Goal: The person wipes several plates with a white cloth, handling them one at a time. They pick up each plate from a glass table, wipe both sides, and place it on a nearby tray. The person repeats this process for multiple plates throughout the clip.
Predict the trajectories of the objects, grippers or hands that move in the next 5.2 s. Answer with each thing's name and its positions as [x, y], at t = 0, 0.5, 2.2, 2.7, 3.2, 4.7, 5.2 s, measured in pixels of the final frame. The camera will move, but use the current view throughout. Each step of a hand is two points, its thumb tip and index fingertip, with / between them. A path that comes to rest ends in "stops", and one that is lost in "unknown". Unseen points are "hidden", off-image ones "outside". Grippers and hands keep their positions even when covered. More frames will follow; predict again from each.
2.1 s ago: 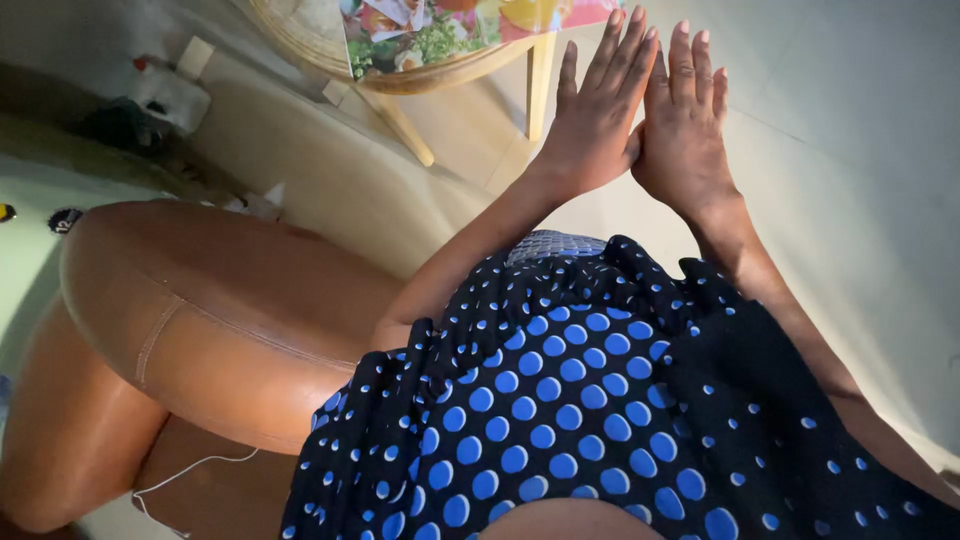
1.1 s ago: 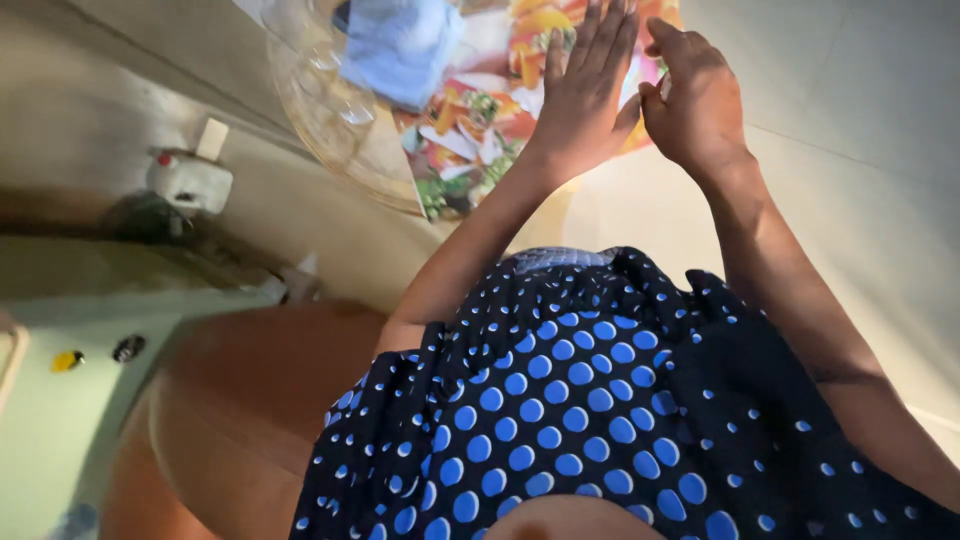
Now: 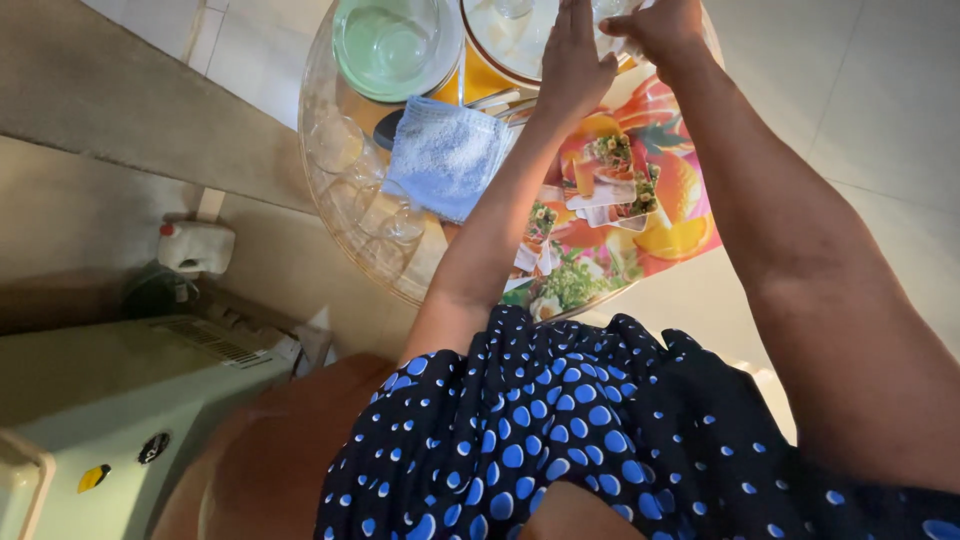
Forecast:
crumpled white cloth: hidden hidden hidden hidden [703, 85] [687, 268] [736, 188]
left hand: [611, 54]/outside [601, 71]/outside unknown

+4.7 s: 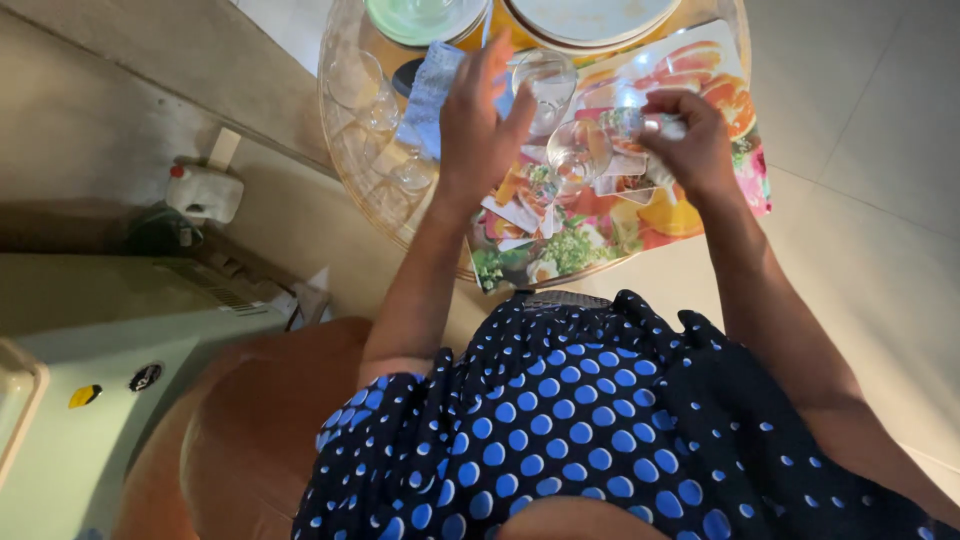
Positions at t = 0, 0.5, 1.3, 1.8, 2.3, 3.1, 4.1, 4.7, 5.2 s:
white plate with beige floral rim: [593, 8] [593, 8] outside outside outside outside outside outside outside
crumpled white cloth: [660, 138] [695, 95] [687, 89] [691, 88] [731, 94] outside outside outside outside
right hand: [635, 139]/[647, 104] [691, 47]/[707, 30] [686, 43]/[696, 22] [688, 38]/[712, 30] [738, 46]/[768, 29] outside outside outside outside

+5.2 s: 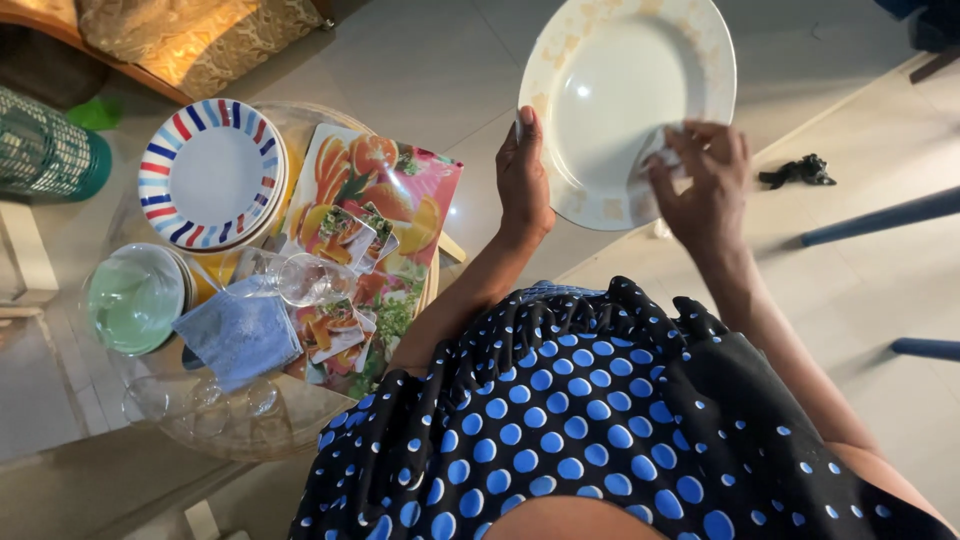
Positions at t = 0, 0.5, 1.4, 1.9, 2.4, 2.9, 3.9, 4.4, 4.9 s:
white plate with beige floral rim: [627, 105] [654, 110] [710, 117] [721, 112] [751, 86] [813, 156] [831, 148] [895, 202] [918, 161]
crumpled white cloth: [660, 158] [626, 177] [614, 116] [817, 60] [704, 198] [853, 109] [826, 262] [873, 170] [910, 240]
left hand: [529, 111]/[550, 100] [544, 111]/[575, 97] [582, 112]/[611, 108] [598, 106]/[625, 97] [627, 74]/[654, 62] [681, 108]/[709, 106] [711, 98]/[731, 94] [775, 133]/[810, 144] [803, 102]/[821, 104]
right hand: [659, 163]/[667, 135] [622, 195]/[624, 160] [619, 133]/[610, 103] [815, 97]/[813, 62] [701, 219]/[698, 184] [829, 138]/[873, 85] [821, 281]/[818, 256] [850, 207]/[850, 175] [896, 262]/[930, 225]

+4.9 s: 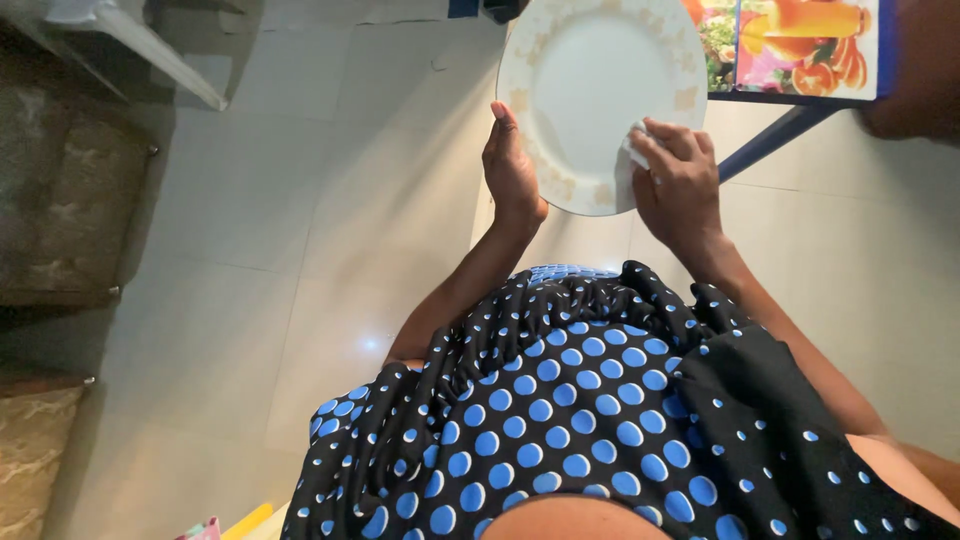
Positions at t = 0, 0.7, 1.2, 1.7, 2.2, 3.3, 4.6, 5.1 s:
white plate with beige floral rim: [602, 96] [640, 97] [631, 86] [665, 96] [659, 81] [643, 23] [523, 82] [533, 87]
crumpled white cloth: [638, 147] [696, 59] [606, 173] [706, 27] [592, 150] hidden [575, 95] [477, 53]
left hand: [500, 108]/[522, 97] [523, 106]/[547, 113] [517, 100]/[550, 85] [537, 99]/[562, 89] [531, 85]/[574, 85] [505, 84]/[531, 48] [527, 159]/[520, 143] [537, 168]/[526, 136]
right hand: [644, 165]/[638, 131] [690, 76]/[699, 29] [623, 188]/[589, 162] [692, 62]/[681, 21] [590, 164]/[568, 125] [720, 41]/[719, 2] [589, 106]/[559, 76] [495, 61]/[475, 63]

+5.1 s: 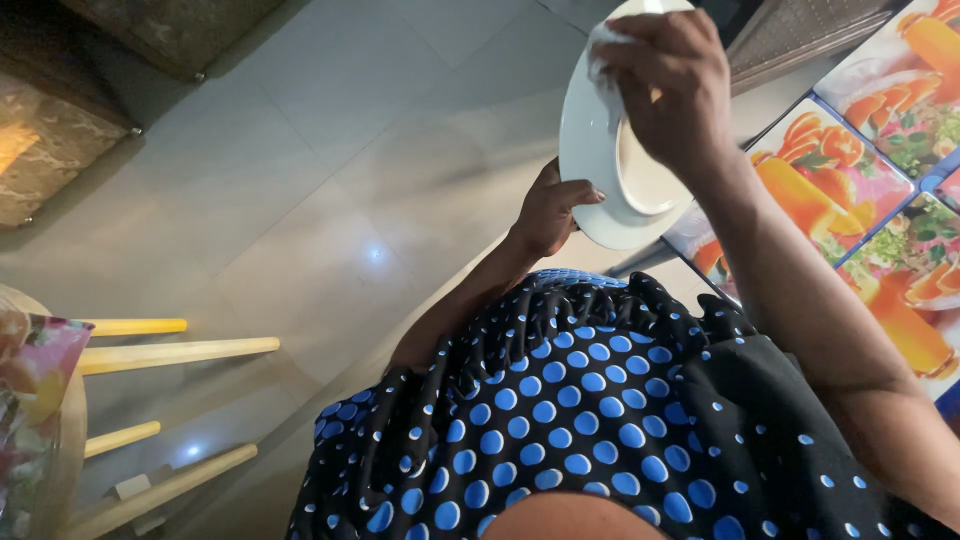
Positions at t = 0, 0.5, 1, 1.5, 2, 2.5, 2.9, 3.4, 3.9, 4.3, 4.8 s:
white plate with beige floral rim: [633, 123] [611, 98] [582, 74] [593, 89] [612, 97] [600, 90] [601, 91] [597, 93] [599, 90] [606, 96] [586, 88]
crumpled white cloth: [607, 57] [704, 62] [657, 122] [628, 95] [619, 43] [592, 153] [668, 120] [611, 127] [614, 124] [533, 123] [604, 176]
left hand: [594, 195]/[601, 163] [567, 176]/[567, 149] [547, 161]/[540, 137] [552, 165]/[553, 132] [576, 185]/[582, 174] [556, 166]/[559, 136] [550, 165]/[555, 131] [550, 166]/[555, 129] [555, 157]/[554, 129] [515, 127]/[552, 109] [486, 119]/[532, 89]
right hand: [619, 74]/[601, 64] [715, 60]/[710, 35] [655, 130]/[660, 109] [639, 108]/[637, 86] [626, 62]/[622, 35] [618, 168]/[592, 150] [686, 133]/[669, 130] [631, 143]/[612, 128] [637, 137]/[614, 133] [557, 132]/[528, 109] [625, 202]/[597, 195]

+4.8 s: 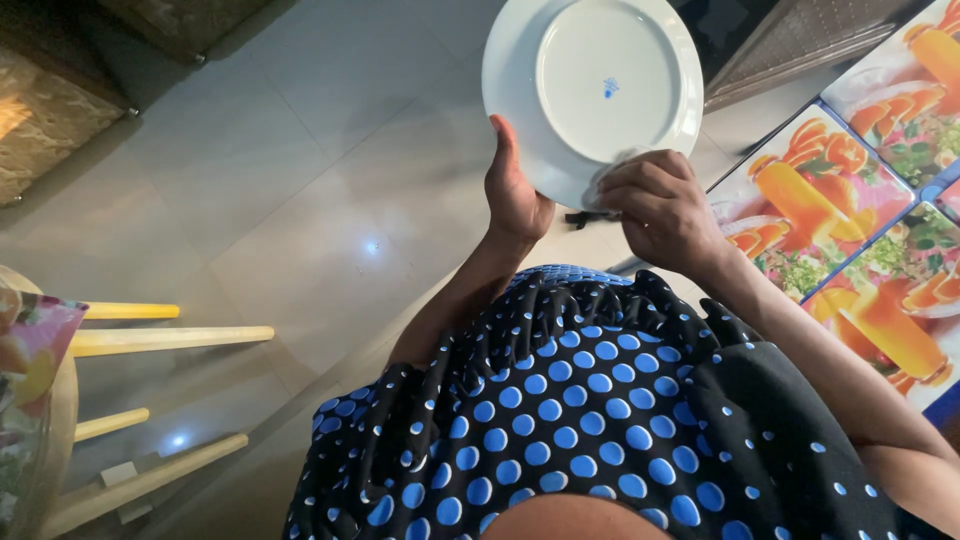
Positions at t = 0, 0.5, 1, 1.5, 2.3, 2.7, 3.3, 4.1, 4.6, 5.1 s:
white plate with beige floral rim: [593, 93] [602, 97] [618, 108] [595, 93] [615, 104] [634, 117] [630, 105] [678, 143] [870, 177] outside
crumpled white cloth: [607, 183] [714, 131] [740, 27] [703, 131] [596, 131] [554, 67] [563, 178] [775, 286] [867, 274] [913, 307]
left hand: [491, 121]/[538, 92] [488, 117]/[534, 91] [495, 119]/[545, 92] [479, 120]/[527, 88] [520, 127]/[563, 110] [544, 137]/[578, 123] [519, 125]/[582, 122] [598, 152]/[622, 132] [810, 227]/[812, 211] [899, 290]/outside
right hand: [628, 209]/[600, 202] [727, 150]/[716, 158] [754, 45]/[749, 13] [707, 140]/[702, 121] [624, 138]/[592, 125] [576, 80]/[556, 57] [581, 190]/[565, 173] [806, 274]/[798, 265] outside/[886, 207] outside/[951, 253]

